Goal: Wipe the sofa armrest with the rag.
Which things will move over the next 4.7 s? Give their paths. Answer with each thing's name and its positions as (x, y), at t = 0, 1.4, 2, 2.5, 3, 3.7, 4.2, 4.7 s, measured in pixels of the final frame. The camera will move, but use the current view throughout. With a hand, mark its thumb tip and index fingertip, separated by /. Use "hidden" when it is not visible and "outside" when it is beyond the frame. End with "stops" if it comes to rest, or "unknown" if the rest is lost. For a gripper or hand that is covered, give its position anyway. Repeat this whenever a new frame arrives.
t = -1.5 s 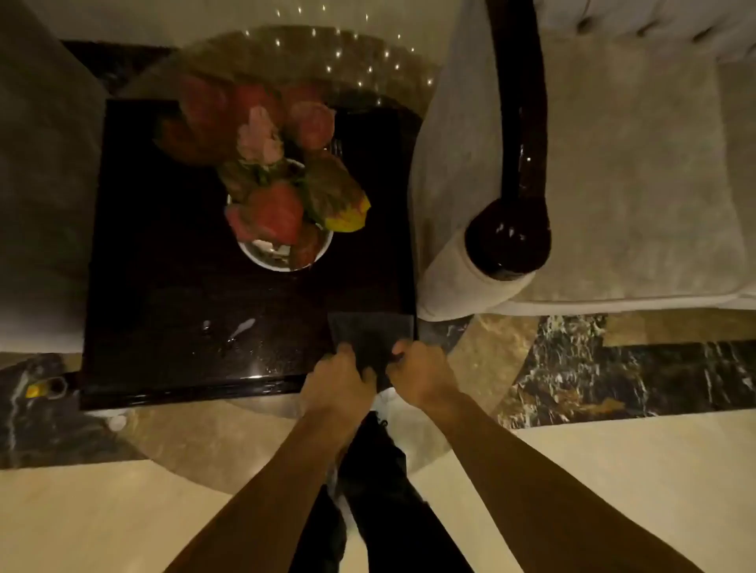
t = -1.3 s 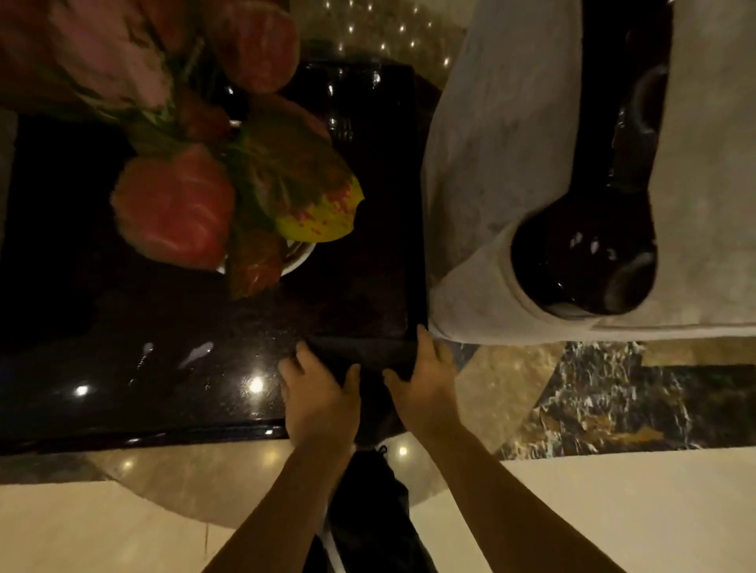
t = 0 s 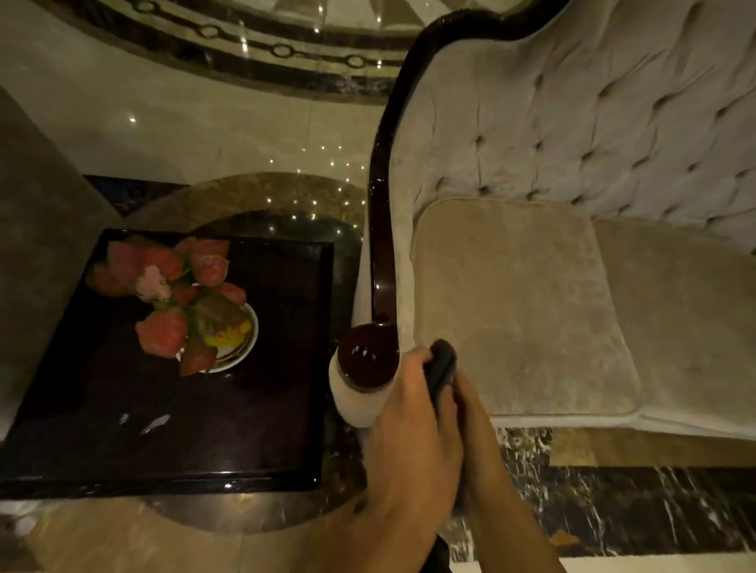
dark gray rag: (439, 366) (381, 353) (387, 311) (382, 291) (383, 212) (383, 121) (425, 46) (456, 24)
left hand: (453, 384)/(440, 352) (323, 356)/(344, 337) (347, 318)/(359, 319) (370, 320)/(351, 323) (414, 297)/(365, 290) (406, 172)/(357, 153) (431, 89)/(397, 91) (431, 64)/(407, 67)
right hand: (448, 368)/(417, 369) (377, 369)/(359, 352) (368, 309)/(350, 283) (349, 282)/(334, 259) (351, 176)/(351, 150) (378, 138)/(359, 128) (413, 49)/(399, 31) (427, 32)/(415, 6)

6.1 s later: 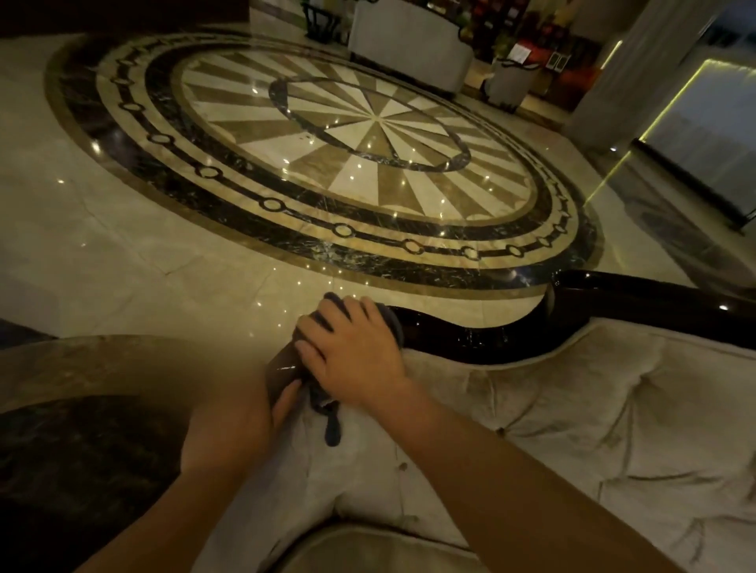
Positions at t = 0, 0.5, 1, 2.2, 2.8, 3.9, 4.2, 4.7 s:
dark gray rag: (348, 343) (561, 282) (618, 270) outside outside outside outside outside
left hand: (297, 385)/(265, 386) (437, 339)/(400, 301) (630, 246)/(627, 216) outside outside outside outside outside
right hand: (303, 336)/(309, 324) (523, 319)/(556, 312) (631, 288)/(651, 275) outside outside outside outside outside

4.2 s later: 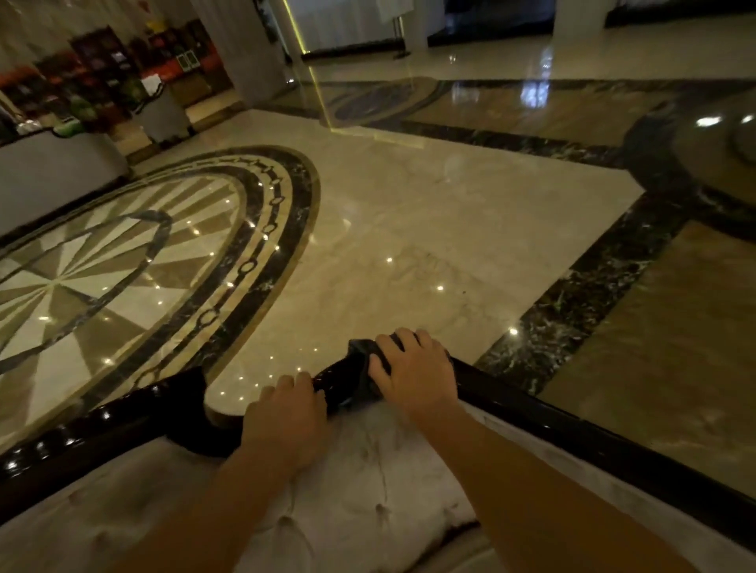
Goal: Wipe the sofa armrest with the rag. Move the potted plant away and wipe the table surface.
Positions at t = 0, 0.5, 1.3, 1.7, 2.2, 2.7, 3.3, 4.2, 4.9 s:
dark gray rag: (378, 364) (660, 481) outside outside outside hidden hidden hidden hidden
left hand: (320, 388)/(310, 388) (599, 430)/(554, 420) outside outside outside unknown
right hand: (376, 354)/(382, 345) (673, 479)/(688, 473) outside outside outside unknown

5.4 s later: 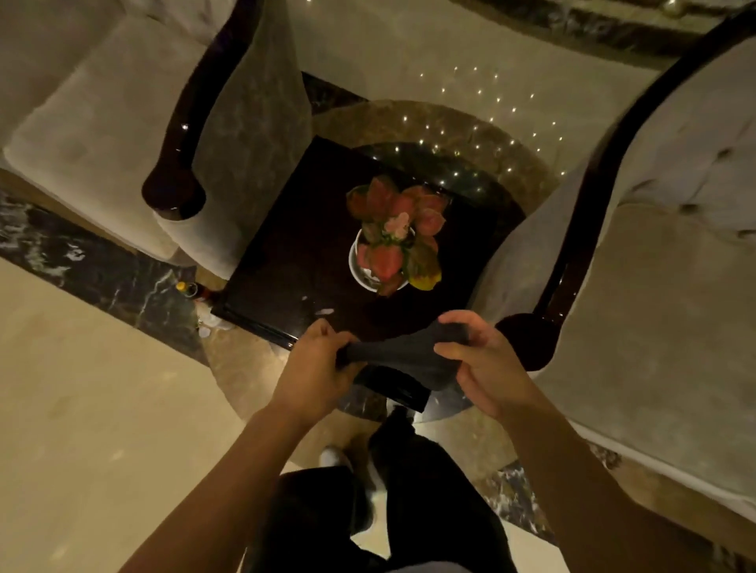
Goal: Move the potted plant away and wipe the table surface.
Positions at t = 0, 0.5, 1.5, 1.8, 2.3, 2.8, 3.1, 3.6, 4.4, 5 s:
dark gray rag: (405, 353) (390, 339) (395, 339) (422, 313) (436, 282) (442, 256) (425, 250) (406, 243) (444, 233) (387, 359)
red-leaved plant in white pot with saucer: (387, 250) (387, 250) (388, 237) (360, 217) (315, 207) (315, 205) (324, 198) (330, 191) (334, 191) (381, 227)
left hand: (362, 362)/(364, 347) (354, 299)/(352, 294) (363, 262)/(353, 257) (338, 250)/(332, 242) (303, 244)/(300, 235) (304, 241)/(303, 234) (310, 237)/(309, 230) (317, 229)/(315, 222) (315, 229)/(312, 225) (343, 254)/(344, 247)
right hand: (433, 352)/(435, 325) (411, 329)/(429, 314) (363, 341)/(386, 309) (402, 305)/(432, 284) (422, 271)/(453, 262) (423, 246)/(454, 235) (398, 247)/(424, 224) (381, 242)/(400, 216) (411, 221)/(444, 208) (351, 353)/(384, 325)

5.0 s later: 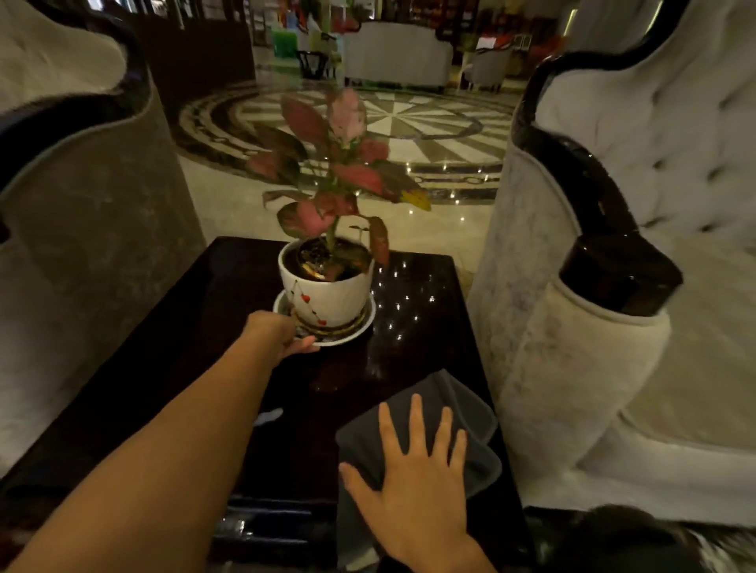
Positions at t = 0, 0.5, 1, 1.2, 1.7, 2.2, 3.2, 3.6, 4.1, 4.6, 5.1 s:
dark gray rag: (413, 455) (403, 464) (224, 466) (342, 449) (192, 479) (230, 365) (259, 268) (298, 259) (299, 274) (235, 341) (387, 466)
red-leaved plant in white pot with saucer: (328, 262) (376, 277) stops
left hand: (281, 329)/(279, 328) (265, 332)/(259, 341) (85, 398)/(93, 400) (101, 391)/(92, 391) (73, 375)/(90, 412) (158, 359)/(145, 355) (200, 373)/(168, 351) (199, 372)/(165, 347) (200, 366)/(168, 341) (180, 366)/(160, 343) (199, 382)/(165, 353)
right hand: (341, 466)/(382, 398) (339, 477)/(358, 407) (168, 516)/(187, 428) (283, 463)/(313, 386) (148, 518)/(154, 448) (178, 366)/(201, 327) (205, 267)/(250, 250) (260, 253)/(293, 242) (256, 270)/(287, 252) (175, 366)/(205, 321) (324, 478)/(350, 411)

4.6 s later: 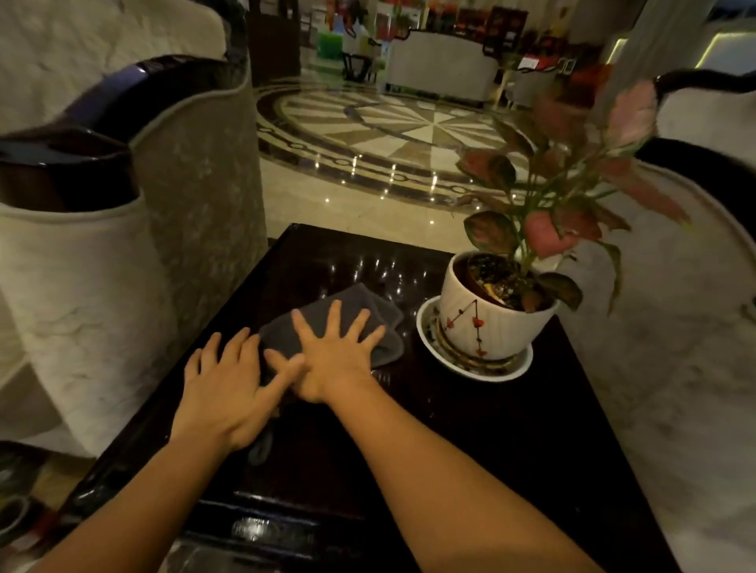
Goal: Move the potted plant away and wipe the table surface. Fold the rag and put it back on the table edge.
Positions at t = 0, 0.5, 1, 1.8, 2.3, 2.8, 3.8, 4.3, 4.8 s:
dark gray rag: (331, 337) (536, 509) (599, 571) outside outside hidden hidden hidden hidden
left hand: (298, 359)/(255, 329) (303, 378)/(260, 341) (537, 502)/(504, 480) outside outside unknown
right hand: (272, 357)/(298, 311) (465, 515)/(480, 435) (546, 567)/(554, 499) outside/(646, 536) (720, 571)/(735, 548) unknown

